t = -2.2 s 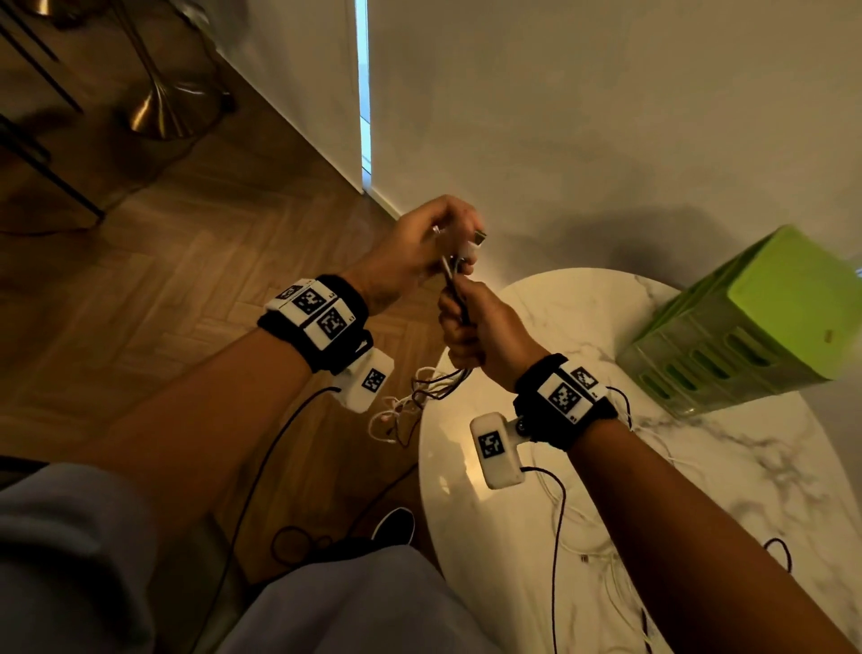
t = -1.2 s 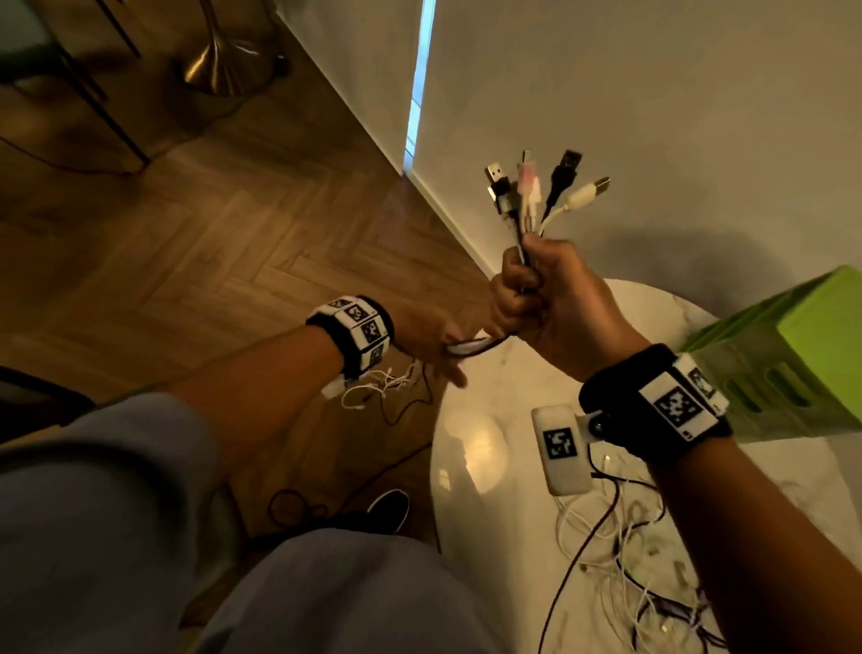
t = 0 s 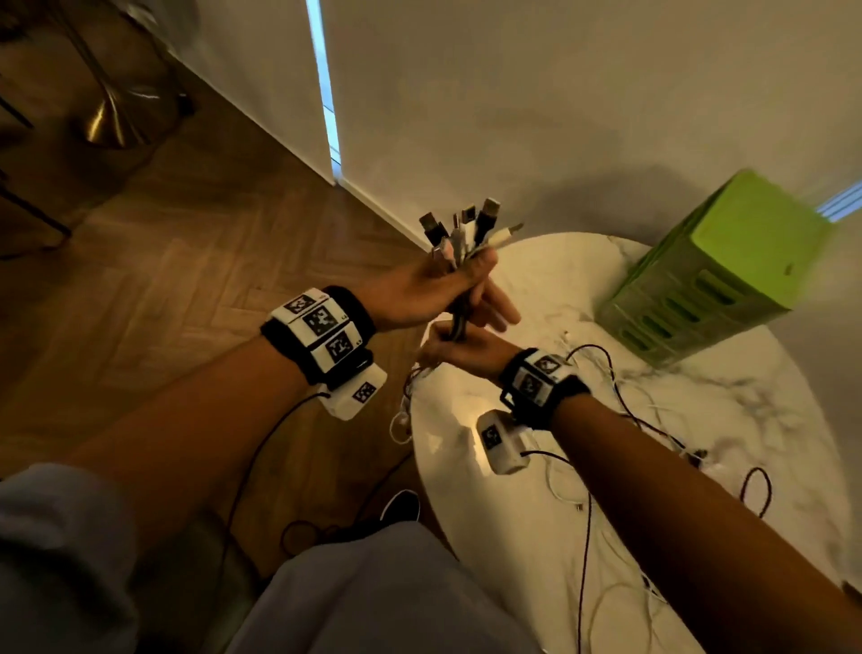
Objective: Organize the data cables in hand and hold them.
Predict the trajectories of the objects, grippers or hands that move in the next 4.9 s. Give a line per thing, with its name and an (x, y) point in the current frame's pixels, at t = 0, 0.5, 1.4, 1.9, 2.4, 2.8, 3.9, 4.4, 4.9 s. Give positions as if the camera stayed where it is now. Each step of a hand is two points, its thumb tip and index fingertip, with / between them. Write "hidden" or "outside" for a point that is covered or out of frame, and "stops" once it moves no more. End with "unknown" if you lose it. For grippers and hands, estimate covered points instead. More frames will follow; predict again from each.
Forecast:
bundle of data cables: (459, 290) (531, 302) (650, 383) (672, 376) (665, 360) (633, 279) (613, 240) (660, 338) (608, 234)
white data cable: hidden (676, 461) (642, 476) (793, 429) (747, 429) (709, 455) (718, 435) (722, 404) (719, 417)
left hand: (493, 252)/(483, 313) (579, 275)/(540, 308) (683, 391)/(665, 392) (723, 387)/(698, 387) (705, 356)/(705, 352) (667, 243)/(667, 272) (643, 202)/(642, 233) (704, 346)/(690, 371) (640, 219)/(640, 233)
right hand: (420, 357)/(421, 358) (451, 389)/(474, 331) (615, 476)/(620, 475) (713, 391)/(716, 382) (693, 411)/(686, 422) (643, 468)/(625, 495) (659, 462)/(647, 494) (676, 379)/(667, 402) (662, 466)/(654, 500)

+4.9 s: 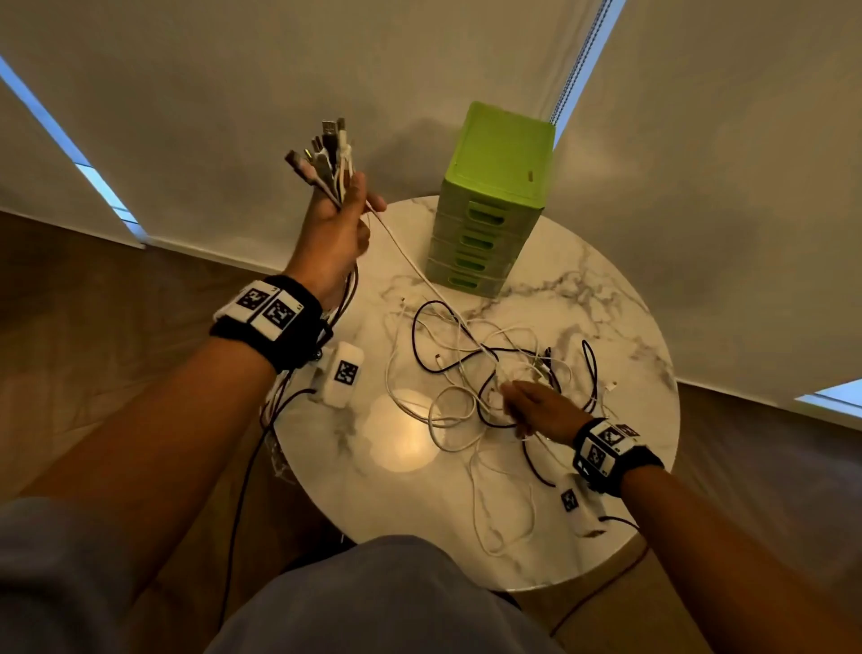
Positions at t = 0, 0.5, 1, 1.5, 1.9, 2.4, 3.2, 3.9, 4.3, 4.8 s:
bundle of data cables: (339, 202) (321, 246) (108, 303) (104, 349) (68, 344) (100, 357) (81, 348) (111, 312) (177, 313) (214, 251)
white data cable: (465, 328) (419, 301) (227, 346) (149, 353) (163, 341) (144, 369) (171, 405) hidden hidden hidden
left hand: (359, 179)/(367, 191) (368, 225)/(360, 233) (155, 262)/(144, 249) (162, 321)/(124, 298) (81, 287)/(104, 314) (101, 299)/(111, 341) (72, 281)/(103, 324) (115, 248)/(108, 233) (200, 282)/(166, 253) (241, 371)/(235, 370)
right hand: (500, 381)/(507, 412) (452, 333)/(445, 337) (280, 366)/(281, 369) (152, 361)/(154, 285) (186, 327)/(181, 321) (144, 318)/(140, 315) (207, 378)/(204, 370) (127, 338)/(115, 346) (175, 321)/(148, 325) (156, 277)/(192, 287)

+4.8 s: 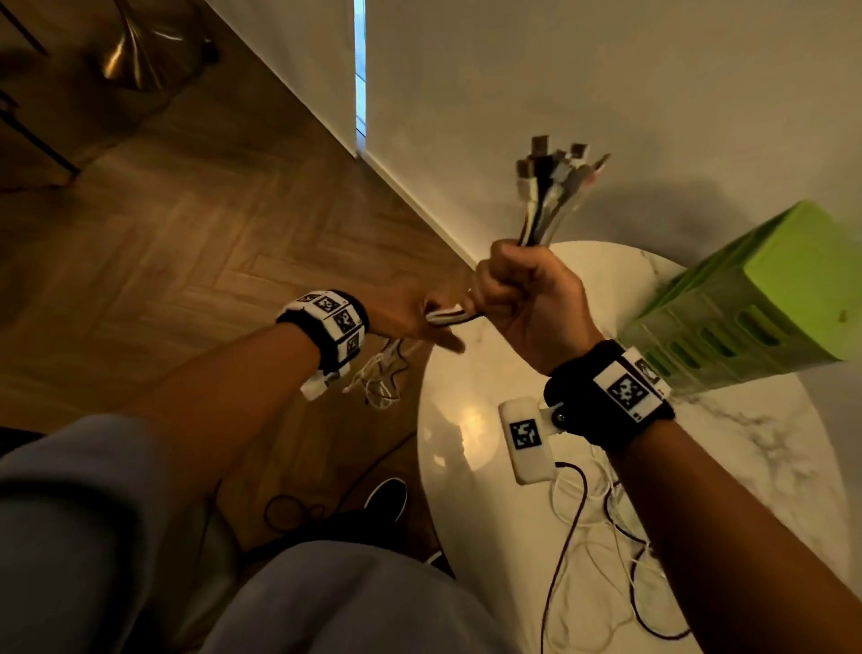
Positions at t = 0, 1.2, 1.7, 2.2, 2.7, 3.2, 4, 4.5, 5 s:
bundle of data cables: (529, 243) (551, 343) (653, 371) (728, 431) (733, 447) (773, 444) (741, 417) (743, 334) (718, 355)
white data cable: hidden (660, 501) (660, 501) (660, 501) (690, 529) outside (802, 484) (713, 480) (792, 459)
left hand: (466, 350)/(447, 338) (608, 325)/(578, 366) (693, 361)/(662, 383) (753, 436)/(734, 447) (753, 465)/(739, 473) (805, 462)/(794, 472) (805, 444)/(763, 441) (780, 329)/(758, 365) (745, 356)/(727, 409)
right hand: (495, 251)/(518, 277) (467, 373)/(471, 389) (537, 422)/(557, 390) (708, 544)/(698, 548) (702, 545)/(700, 553) outside (787, 463)/(767, 462) (681, 481)/(648, 502) (755, 457)/(736, 483)

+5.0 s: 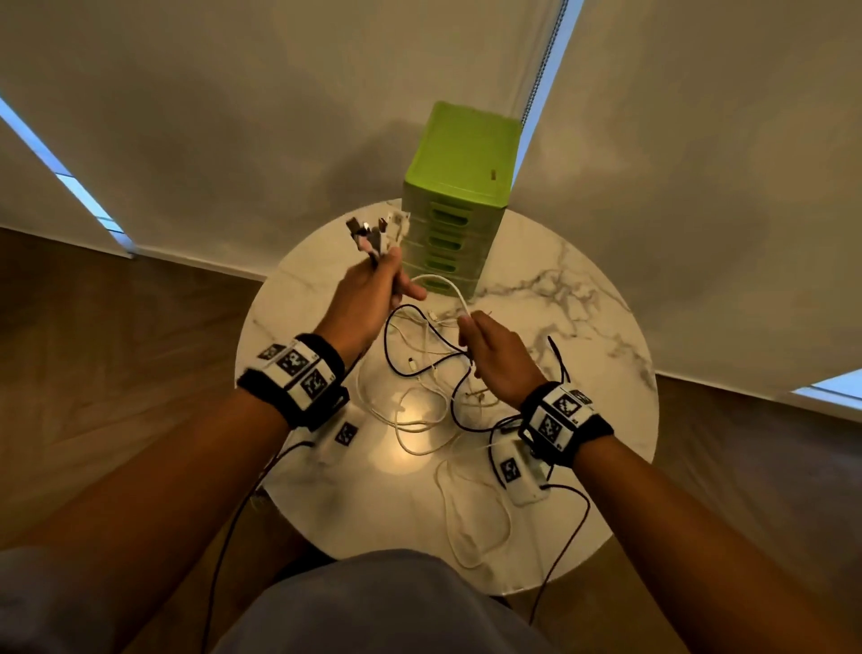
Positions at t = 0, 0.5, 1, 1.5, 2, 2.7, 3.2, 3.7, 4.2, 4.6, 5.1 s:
bundle of data cables: (377, 259) (342, 221) (384, 272) (340, 231) (349, 261) (75, 334) (63, 356) (33, 376) (25, 377) (45, 366) (39, 373)
white data cable: (461, 303) (418, 344) (449, 308) (420, 331) (425, 285) (183, 386) (126, 389) (84, 383) (82, 372) hidden hidden
left hand: (396, 248)/(414, 294) (355, 200)/(373, 231) (403, 264)/(404, 300) (366, 221)/(358, 238) (376, 252)/(365, 280) (90, 291)/(120, 316) (79, 330)/(112, 344) (31, 322)/(46, 342) (1, 323)/(19, 340) (59, 321)/(76, 339) (50, 337)/(82, 340)
right hand: (464, 316)/(463, 343) (428, 362)/(436, 396) (457, 318)/(459, 343) (446, 378)/(452, 412) (461, 295)/(447, 302) (244, 377)/(245, 375) (135, 373)/(139, 388) (95, 404)/(96, 360) (111, 361)/(108, 362) (103, 406)/(81, 357) (58, 399)/(65, 415)

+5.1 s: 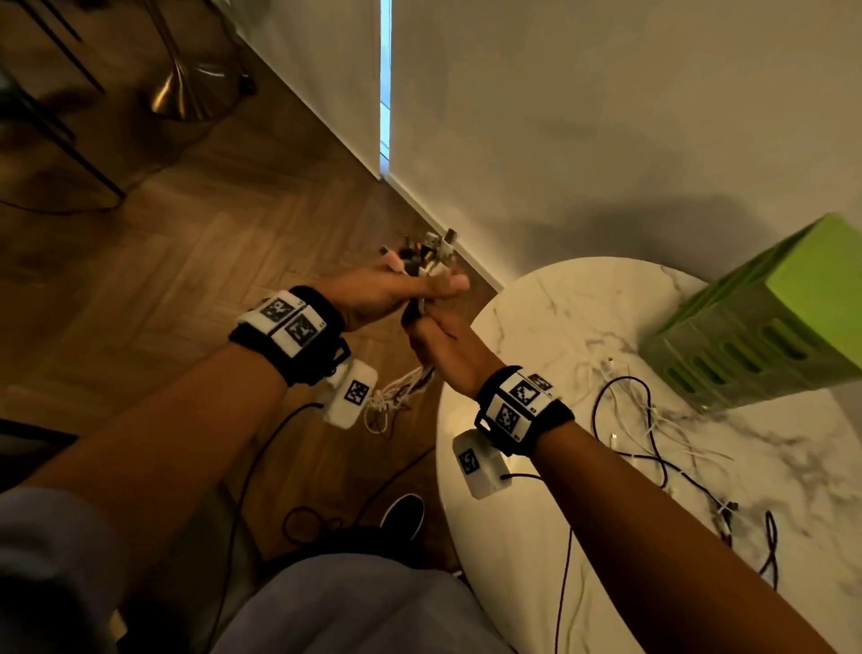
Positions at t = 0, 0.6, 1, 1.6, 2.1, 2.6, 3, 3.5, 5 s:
bundle of data cables: (420, 297) (493, 290) (569, 269) (517, 346) (551, 367) (686, 386) (697, 398) (701, 410) (673, 386)
thin white data cable: (582, 476) (582, 476) (582, 476) (582, 476) (582, 476) (582, 476) (582, 476) (627, 485) (707, 467)
left hand: (468, 285)/(458, 287) (447, 423)/(452, 401) (453, 369)/(443, 361) (560, 318)/(588, 316) (633, 371)/(572, 392) (730, 428)/(702, 398) (722, 436)/(713, 419) (734, 444)/(736, 446) (725, 405)/(716, 396)
right hand: (408, 319)/(407, 335) (461, 304)/(486, 321) (555, 241)/(563, 269) (493, 392)/(497, 382) (480, 389)/(486, 419) (623, 475)/(624, 465) (700, 462)/(716, 463) (647, 486)/(651, 492) (722, 423)/(718, 424)

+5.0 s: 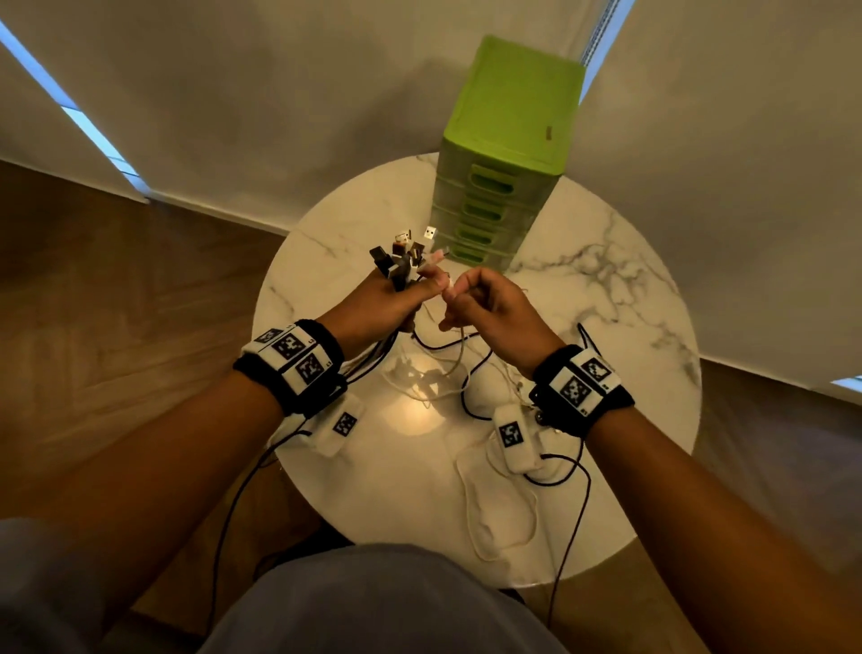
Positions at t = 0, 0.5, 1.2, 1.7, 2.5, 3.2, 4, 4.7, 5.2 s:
bundle of data cables: (401, 281) (369, 282) (308, 231) (273, 190) (306, 211) (355, 246) (275, 199) (376, 260) (283, 206)
thin white data cable: (455, 337) (443, 281) (384, 320) (385, 287) (387, 285) (410, 261) (341, 239) (424, 288) (325, 256)
black data cable: (478, 378) (478, 378) (478, 378) (478, 378) (478, 378) (475, 367) (484, 388) (471, 380) (497, 390)
left hand: (443, 274)/(446, 267) (416, 247)/(414, 263) (307, 162)/(349, 199) (270, 100)/(280, 170) (322, 147)/(360, 186) (400, 229)/(406, 252) (321, 158)/(345, 193) (414, 274)/(402, 287) (332, 193)/(313, 215)
right hand: (450, 291)/(452, 293) (445, 288)/(435, 309) (389, 346)/(396, 378) (435, 313)/(447, 340) (396, 322)/(409, 343) (424, 254)/(438, 296) (479, 289)/(479, 320) (434, 318)/(437, 326) (474, 346)/(472, 348)

